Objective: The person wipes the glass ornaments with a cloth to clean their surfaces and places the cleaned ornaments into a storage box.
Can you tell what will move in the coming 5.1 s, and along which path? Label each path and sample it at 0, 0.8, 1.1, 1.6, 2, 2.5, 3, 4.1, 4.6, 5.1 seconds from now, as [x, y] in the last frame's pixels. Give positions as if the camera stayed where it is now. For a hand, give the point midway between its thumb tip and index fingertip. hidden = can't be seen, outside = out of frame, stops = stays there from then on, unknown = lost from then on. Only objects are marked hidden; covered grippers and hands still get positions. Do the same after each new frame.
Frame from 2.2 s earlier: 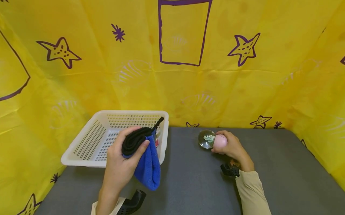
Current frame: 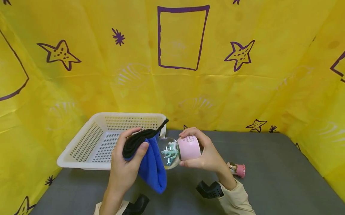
blue cloth with black trim: [148, 157] [157, 153] [156, 156] [151, 159] [154, 156] [151, 156] [153, 156] [151, 155] [150, 157] [148, 159]
left hand: [142, 138] [160, 144] [161, 149] [150, 143] [157, 147] [156, 145] [156, 145] [152, 144] [150, 147] [146, 145]
right hand: [179, 151] [182, 147] [180, 151] [181, 152] [184, 151] [180, 143] [181, 144] [185, 147] [188, 143] [189, 149]

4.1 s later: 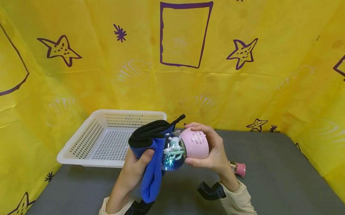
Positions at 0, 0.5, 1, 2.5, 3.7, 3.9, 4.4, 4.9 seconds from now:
blue cloth with black trim: [153, 152] [152, 155] [150, 156] [160, 160] [165, 153] [165, 151] [155, 156] [152, 159]
large snow globe with pale pink base: [183, 148] [186, 146] [184, 153] [179, 153] [186, 146] [184, 147] [180, 154] [184, 156]
left hand: [154, 141] [152, 145] [148, 142] [162, 145] [168, 150] [170, 150] [156, 141] [153, 140]
right hand: [187, 145] [190, 141] [192, 147] [179, 156] [189, 145] [187, 145] [182, 156] [189, 156]

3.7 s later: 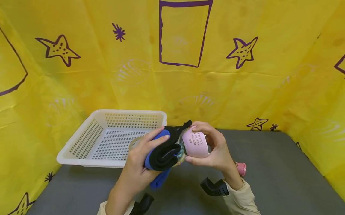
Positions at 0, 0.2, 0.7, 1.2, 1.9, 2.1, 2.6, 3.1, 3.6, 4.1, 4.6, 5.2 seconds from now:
blue cloth with black trim: [164, 153] [164, 152] [154, 157] [152, 159] [159, 156] [161, 156] [153, 162] [150, 161] [156, 162] [166, 153] [163, 152] [160, 156]
large snow globe with pale pink base: [185, 146] [184, 147] [179, 154] [183, 157] [185, 148] [184, 151] [180, 157] [181, 153] [186, 141] [188, 134] [184, 138] [186, 150]
left hand: [168, 150] [169, 150] [155, 141] [152, 140] [161, 147] [165, 152] [157, 147] [150, 142] [154, 142] [168, 143] [160, 143] [160, 145]
right hand: [188, 145] [186, 146] [181, 156] [188, 156] [189, 145] [186, 150] [184, 158] [186, 153] [191, 142] [192, 133] [188, 135] [189, 139]

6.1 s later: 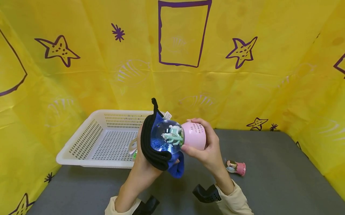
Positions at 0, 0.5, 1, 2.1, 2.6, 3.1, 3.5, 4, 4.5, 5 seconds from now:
blue cloth with black trim: [156, 150] [162, 154] [165, 155] [163, 157] [160, 154] [162, 154] [159, 158] [157, 161] [168, 147] [165, 156]
large snow globe with pale pink base: [180, 137] [181, 137] [185, 139] [186, 145] [185, 140] [186, 139] [189, 146] [187, 150] [184, 142] [184, 151]
left hand: [158, 141] [165, 144] [166, 146] [167, 150] [163, 148] [160, 143] [160, 145] [161, 146] [172, 151] [170, 153]
right hand: [185, 134] [186, 139] [190, 142] [188, 137] [188, 137] [188, 137] [192, 145] [191, 148] [186, 143] [183, 153]

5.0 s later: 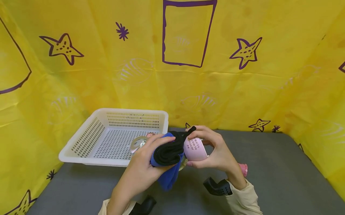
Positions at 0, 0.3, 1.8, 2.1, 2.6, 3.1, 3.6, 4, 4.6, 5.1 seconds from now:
blue cloth with black trim: [168, 155] [164, 160] [166, 149] [165, 149] [171, 152] [157, 147] [149, 140] [154, 146] [161, 153] [169, 156]
large snow globe with pale pink base: [187, 151] [185, 155] [188, 135] [187, 137] [188, 141] [188, 142] [190, 141] [188, 145] [186, 152] [191, 143]
left hand: [173, 152] [169, 149] [167, 140] [166, 140] [172, 146] [159, 139] [147, 134] [155, 140] [163, 143] [172, 150]
right hand: [186, 152] [186, 157] [186, 139] [186, 138] [183, 142] [183, 141] [190, 136] [189, 140] [185, 149] [190, 141]

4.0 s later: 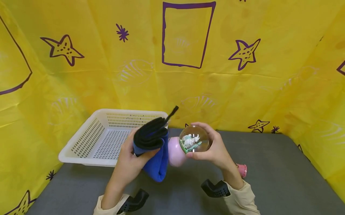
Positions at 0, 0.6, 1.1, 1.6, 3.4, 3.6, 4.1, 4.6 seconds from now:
blue cloth with black trim: [154, 146] [161, 153] [169, 156] [161, 155] hidden [149, 148] [158, 151] [167, 153]
large snow globe with pale pink base: [187, 145] [185, 152] [191, 143] [187, 153] [178, 148] [178, 147] [181, 146] [185, 145]
left hand: [155, 140] [162, 144] [171, 150] [163, 145] unknown
right hand: [188, 140] [184, 149] [189, 141] [187, 149] [185, 144] [185, 144] [183, 139] [184, 141]

